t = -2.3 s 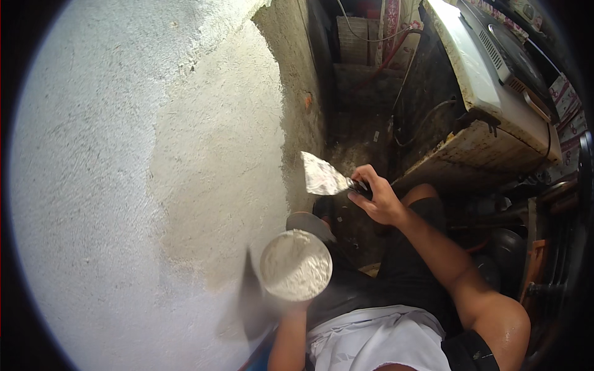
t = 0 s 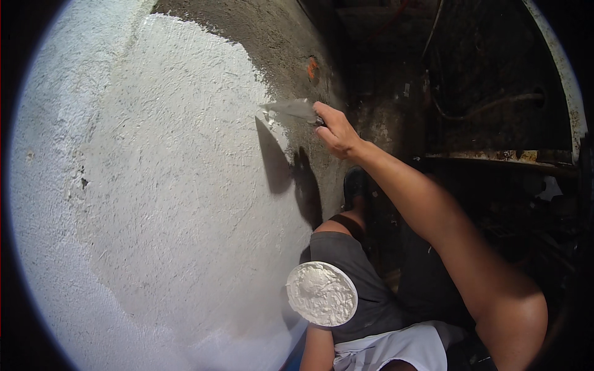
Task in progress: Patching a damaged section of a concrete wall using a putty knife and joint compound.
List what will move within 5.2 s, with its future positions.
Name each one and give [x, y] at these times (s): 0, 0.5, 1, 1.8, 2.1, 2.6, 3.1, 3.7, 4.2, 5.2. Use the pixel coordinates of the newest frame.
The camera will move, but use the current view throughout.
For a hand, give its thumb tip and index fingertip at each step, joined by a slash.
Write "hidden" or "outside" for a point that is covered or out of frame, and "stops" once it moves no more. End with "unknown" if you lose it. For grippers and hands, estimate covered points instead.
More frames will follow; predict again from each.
metal putty knife with black handle: [297, 109] [284, 123] [311, 111] [285, 130] [310, 127] [295, 130] [282, 140] [271, 126] [284, 139] [294, 49]
right hand: [320, 129]/[318, 119] [316, 132]/[317, 119] [336, 122]/[341, 129] [315, 129]/[319, 119] [330, 131]/[334, 123] [311, 138]/[319, 130] [307, 144]/[314, 134] [302, 130]/[310, 120] [309, 145]/[316, 136] [311, 84]/[311, 70]

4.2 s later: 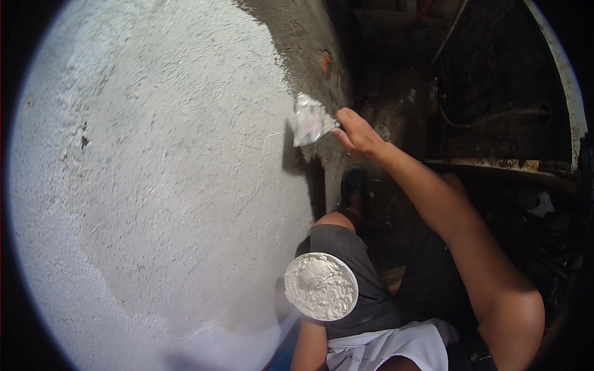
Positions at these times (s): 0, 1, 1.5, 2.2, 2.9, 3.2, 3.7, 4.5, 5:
metal putty knife with black handle: [313, 121] [345, 29] [318, 71] [293, 78] [316, 204] [380, 362] outside outside outside
round tub of white joint compound: [325, 288] [322, 291] [333, 281] [313, 308] [309, 355] outside [316, 365] [300, 362] [299, 360]
right hand: [338, 130]/[346, 122] [358, 66]/[359, 53] [346, 82]/[341, 72] [337, 103]/[331, 82] [366, 225]/[363, 207] [393, 370]/[395, 366] outside outside outside

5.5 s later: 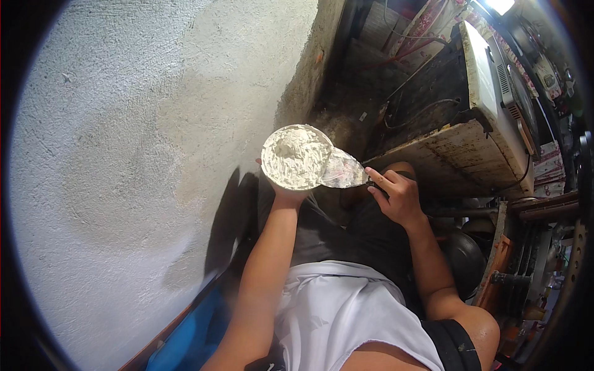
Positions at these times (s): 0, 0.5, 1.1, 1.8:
metal putty knife with black handle: [346, 171] [354, 167] [373, 148] [356, 169]
right hand: [374, 189]/[371, 169] [380, 185]/[379, 166] [390, 174]/[381, 169] [377, 190]/[379, 175]

